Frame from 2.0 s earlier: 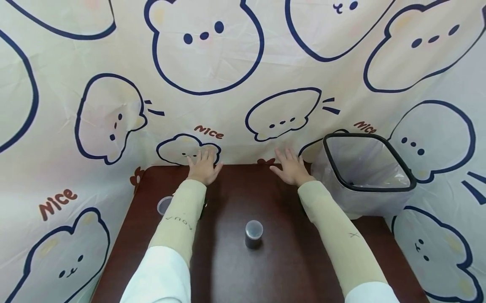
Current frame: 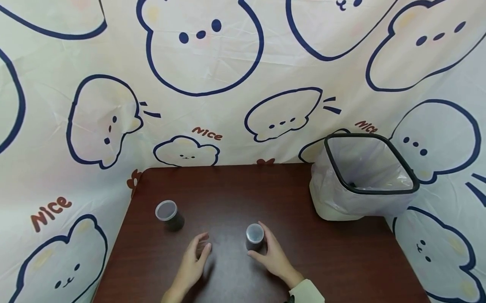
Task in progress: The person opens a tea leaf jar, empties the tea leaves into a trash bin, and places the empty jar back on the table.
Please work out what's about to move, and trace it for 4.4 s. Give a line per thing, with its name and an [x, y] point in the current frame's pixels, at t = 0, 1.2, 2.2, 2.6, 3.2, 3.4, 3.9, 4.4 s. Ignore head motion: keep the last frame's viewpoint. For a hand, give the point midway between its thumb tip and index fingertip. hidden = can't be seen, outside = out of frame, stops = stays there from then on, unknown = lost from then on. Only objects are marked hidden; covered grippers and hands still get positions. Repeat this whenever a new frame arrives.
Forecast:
clear tea leaf jar: [254, 242] [254, 247] [247, 248] stops
left hand: [204, 238] [214, 241] [243, 243] [245, 244] [250, 244] stops

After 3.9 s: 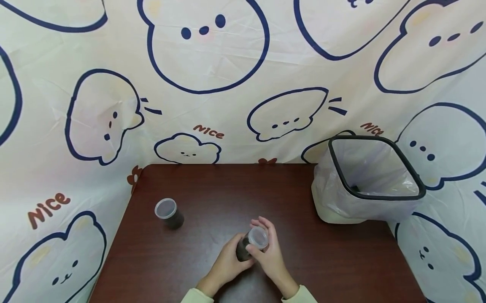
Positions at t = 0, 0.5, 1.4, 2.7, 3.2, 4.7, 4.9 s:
left hand: [249, 248] [250, 248] [249, 251] [249, 254] stops
right hand: [248, 231] [249, 234] [247, 239] [246, 242] stops

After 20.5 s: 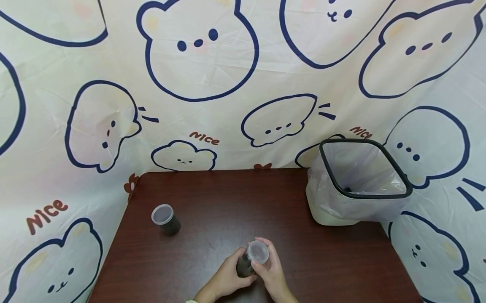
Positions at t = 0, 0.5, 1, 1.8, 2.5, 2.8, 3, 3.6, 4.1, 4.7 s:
clear tea leaf jar: [247, 263] [248, 263] [247, 262] [241, 257] stops
translucent plastic jar lid: [258, 252] [260, 251] [266, 246] [285, 241] [300, 242] [303, 242] [300, 246] [297, 255] stops
left hand: [251, 267] [251, 266] [249, 266] [242, 263] stops
right hand: [249, 250] [251, 247] [257, 242] [278, 239] [293, 238] [296, 240] [292, 244] [289, 253] stops

